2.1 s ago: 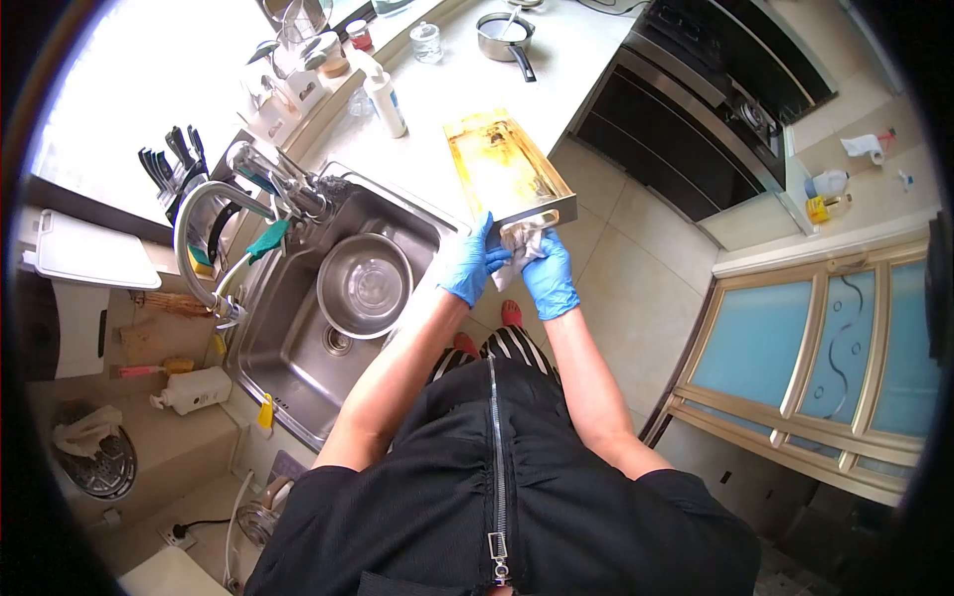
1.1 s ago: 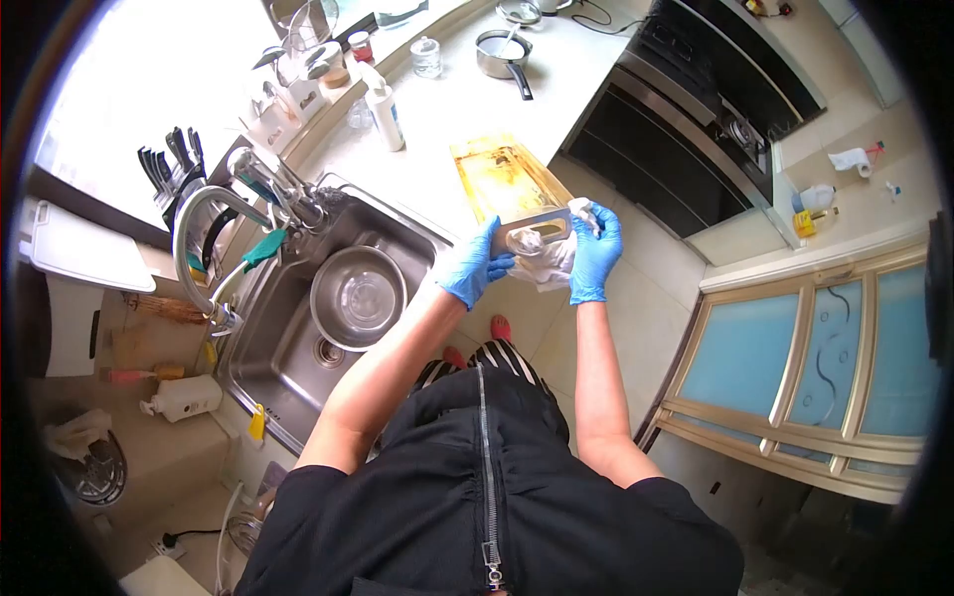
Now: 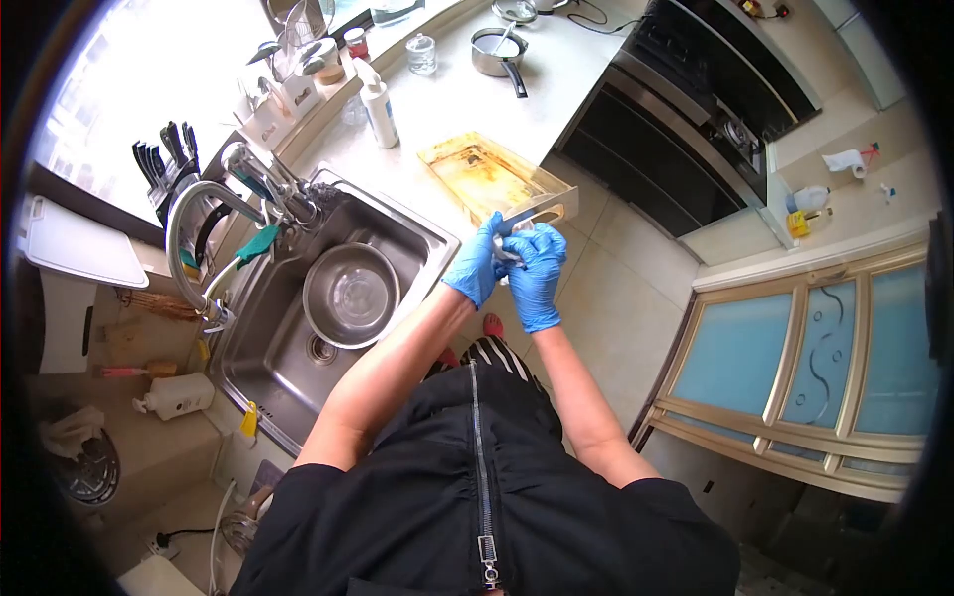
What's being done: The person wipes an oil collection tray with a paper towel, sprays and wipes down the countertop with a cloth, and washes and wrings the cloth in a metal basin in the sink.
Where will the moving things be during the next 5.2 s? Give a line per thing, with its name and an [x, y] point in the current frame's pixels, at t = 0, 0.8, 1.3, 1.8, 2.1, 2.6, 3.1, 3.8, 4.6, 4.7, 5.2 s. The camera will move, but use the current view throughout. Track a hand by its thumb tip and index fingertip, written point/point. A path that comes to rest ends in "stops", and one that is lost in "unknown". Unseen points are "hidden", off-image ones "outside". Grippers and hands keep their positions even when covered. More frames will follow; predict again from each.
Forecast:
greasy clear oil collection tray: [496, 182] [475, 196] [594, 202] [665, 217] [671, 207] [657, 217] [664, 179] [672, 159] [676, 177] [677, 178] [669, 170]
white cloth: [507, 250] [487, 300] [564, 309] [642, 294] [650, 263] [623, 149] [629, 136] [632, 112] [658, 117] stops
left hand: [500, 214]/[516, 225] [470, 278]/[478, 272] [562, 294]/[550, 274] [641, 279]/[628, 266] [649, 262]/[640, 242] [622, 149]/[622, 148] [637, 142]/[633, 143] [639, 115]/[638, 118] [664, 118]/[659, 127] [663, 119]/[657, 129] [648, 117]/[654, 124]
right hand: [510, 250]/[508, 246] [518, 295]/[514, 294] [595, 300]/[587, 299] [658, 294]/[655, 292] [667, 273]/[664, 271] [688, 264]/[685, 264] [692, 243]/[689, 242] [712, 227]/[709, 226] [727, 239]/[722, 241] [728, 239]/[722, 241] [718, 231]/[712, 233]

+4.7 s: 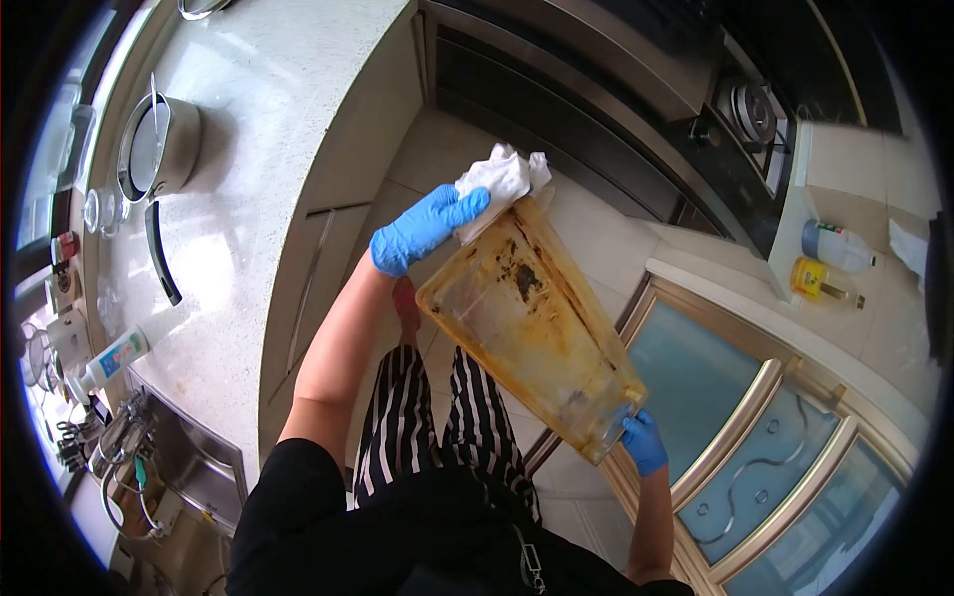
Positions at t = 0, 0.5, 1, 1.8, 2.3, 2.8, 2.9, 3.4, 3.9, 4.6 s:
greasy clear oil collection tray: [535, 331] [523, 308] [509, 251] [517, 225] [518, 222] [517, 219] [517, 217] [521, 182] hidden hidden
white cloth: [504, 182] [511, 156] [446, 297] [444, 254] [444, 264] [442, 283] [442, 284] [440, 268] [445, 247] [491, 301]
left hand: [498, 211]/[502, 204] [475, 174]/[505, 174] [435, 291]/[445, 291] [431, 251]/[444, 250] [432, 259]/[445, 258] [435, 281]/[443, 276] [435, 283]/[442, 277] [436, 274]/[436, 264] [435, 245]/[445, 244] [464, 297]/[476, 289]
right hand: [626, 418]/[619, 410] [608, 409]/[602, 400] [544, 337]/[542, 333] [512, 277]/[511, 276] [515, 272]/[512, 269] [516, 265]/[513, 261] [516, 259]/[512, 255] [520, 196]/[519, 192] [512, 175]/[513, 166] [519, 291]/[515, 287]

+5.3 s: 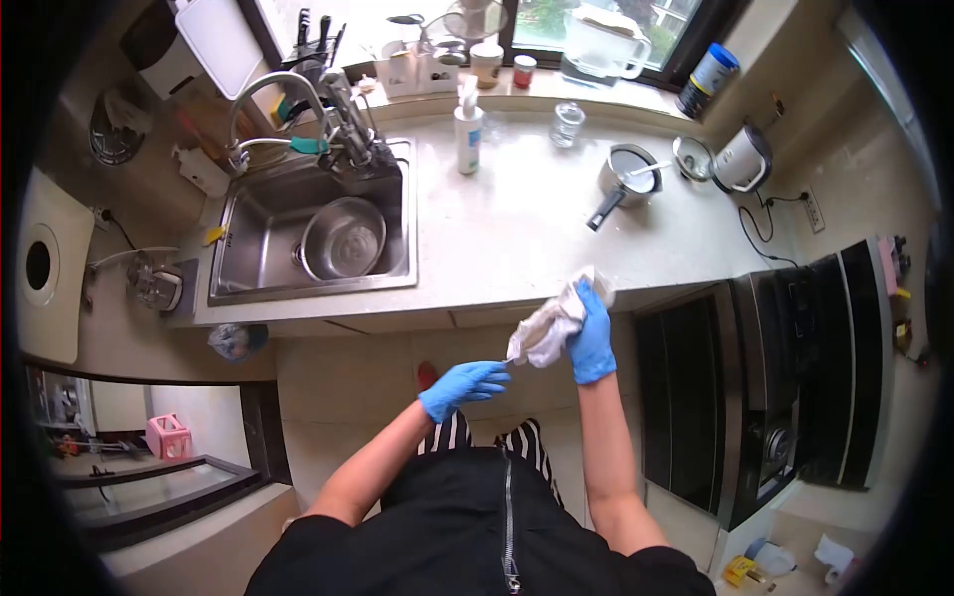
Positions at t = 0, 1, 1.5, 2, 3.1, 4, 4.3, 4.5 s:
white cloth: [555, 322] [513, 231] [481, 235] [416, 147] [472, 79] [467, 203] [444, 204] [436, 210]
white spray bottle: [468, 134] [469, 112] [430, 121] [365, 158] [391, 132] [326, 224] [295, 203] [298, 192]
left hand: [493, 366]/[505, 369] [479, 138]/[448, 111] [451, 139]/[433, 120] [384, 178]/[357, 160] [411, 181]/[409, 148] [352, 242]/[331, 220] [323, 220]/[305, 203] [323, 205]/[306, 191]
right hand: [589, 285]/[578, 281] [514, 236]/[519, 216] [480, 260]/[477, 238] [412, 173]/[416, 152] [400, 96]/[400, 103] [437, 220]/[440, 193] [447, 196]/[443, 184] [436, 202]/[434, 190]

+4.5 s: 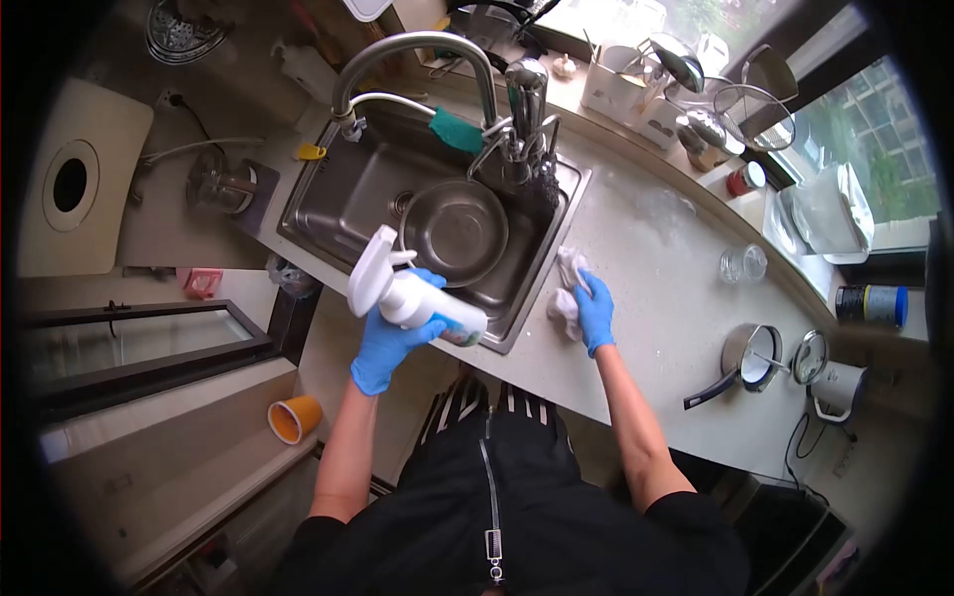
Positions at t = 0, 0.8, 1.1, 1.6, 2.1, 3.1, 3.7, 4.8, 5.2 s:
white cloth: [568, 292] [591, 199] [557, 254] [679, 385] [530, 255] [354, 270] hidden [221, 532] [233, 519]
white spray bottle: [417, 301] [408, 312] [383, 326] [439, 315] [353, 381] [255, 466] [238, 576] [199, 590] [167, 565]
left hand: [445, 324]/[429, 280] [431, 323]/[402, 279] [402, 333]/[372, 292] [455, 330]/[430, 277] [369, 391]/[339, 350] [264, 466]/[248, 457] [236, 572]/[233, 572] [196, 586]/[195, 588] [164, 563]/[163, 564]
right hand: [574, 289]/[580, 271] [591, 202]/[606, 182] [535, 273]/[559, 249] [651, 383]/[673, 376] [527, 293]/[528, 266] [350, 285]/[346, 263] [257, 364]/[259, 358] [214, 537]/[219, 532] [221, 519]/[224, 515]

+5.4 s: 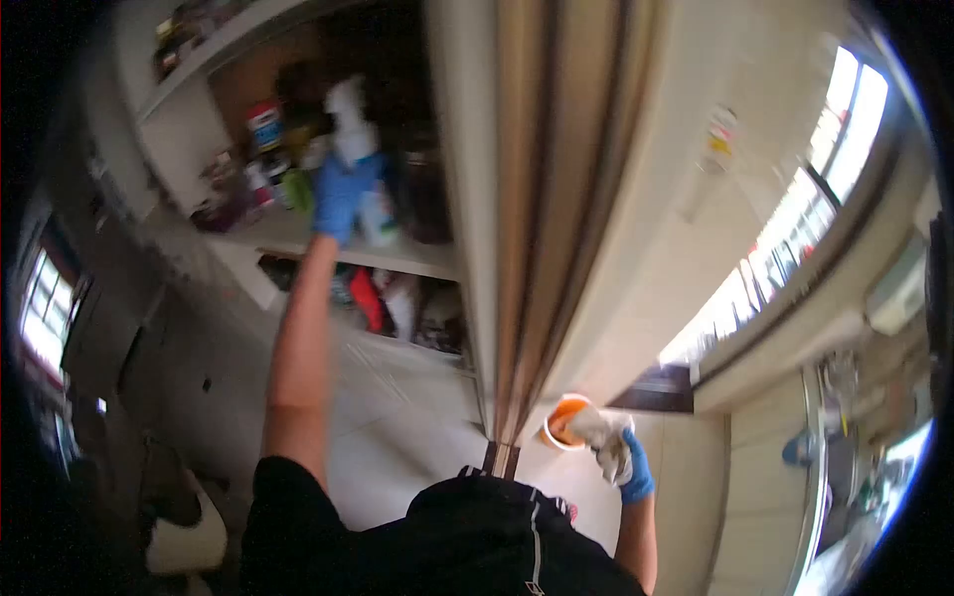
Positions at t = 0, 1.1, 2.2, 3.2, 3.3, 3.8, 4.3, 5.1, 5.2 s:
white cloth: [604, 443] [800, 526] [827, 499] [827, 499] [827, 499] [821, 476] [832, 478] stops
round metal basin: [813, 513] [813, 513] [813, 513] [824, 504] [820, 496] [815, 480] stops
left hand: [370, 163]/[361, 156] [819, 495]/[816, 498] [833, 437]/[830, 442] [809, 491]/[807, 486] [815, 478]/[812, 475] [818, 473]/[814, 474] [828, 471]/[822, 474] [836, 473]/[829, 486] [833, 471]/[827, 483]
right hand: [628, 428]/[606, 424] [810, 556]/[810, 553] [842, 521]/[840, 522] [850, 507]/[850, 508] [831, 510]/[830, 511] [810, 489]/[808, 490] [829, 491]/[825, 493] [840, 476]/[837, 476] [837, 483]/[832, 483]

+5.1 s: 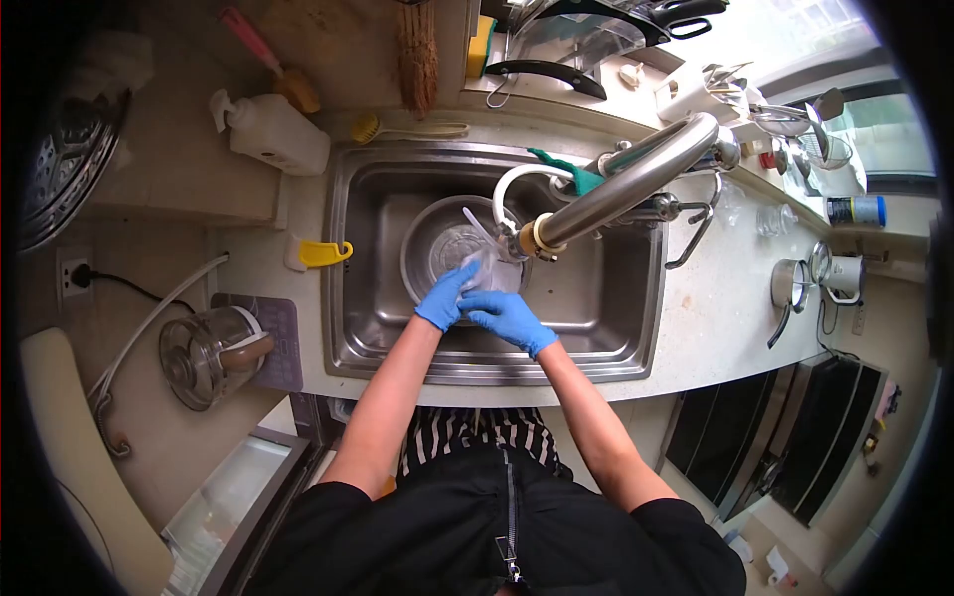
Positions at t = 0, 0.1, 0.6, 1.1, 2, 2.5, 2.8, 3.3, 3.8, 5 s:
white cloth: [489, 271] [478, 278] [452, 263] [449, 263] [465, 257] [455, 240] [464, 262] [447, 261] [463, 274] [447, 257]
left hand: [465, 257]/[489, 266] [456, 263]/[480, 266] [419, 283]/[423, 270] [448, 280]/[469, 284] [430, 271]/[428, 261] [434, 274]/[417, 248] [445, 288]/[421, 253] [418, 271]/[416, 266] [440, 251]/[465, 254] [395, 248]/[388, 236]
right hand: [472, 314]/[470, 306] [491, 299]/[484, 299] [498, 263]/[501, 250] [473, 263]/[468, 266] [518, 245]/[515, 236] [519, 229]/[519, 226] [512, 225]/[512, 213] [475, 286]/[472, 277] [453, 286]/[454, 283] [506, 233]/[502, 225]

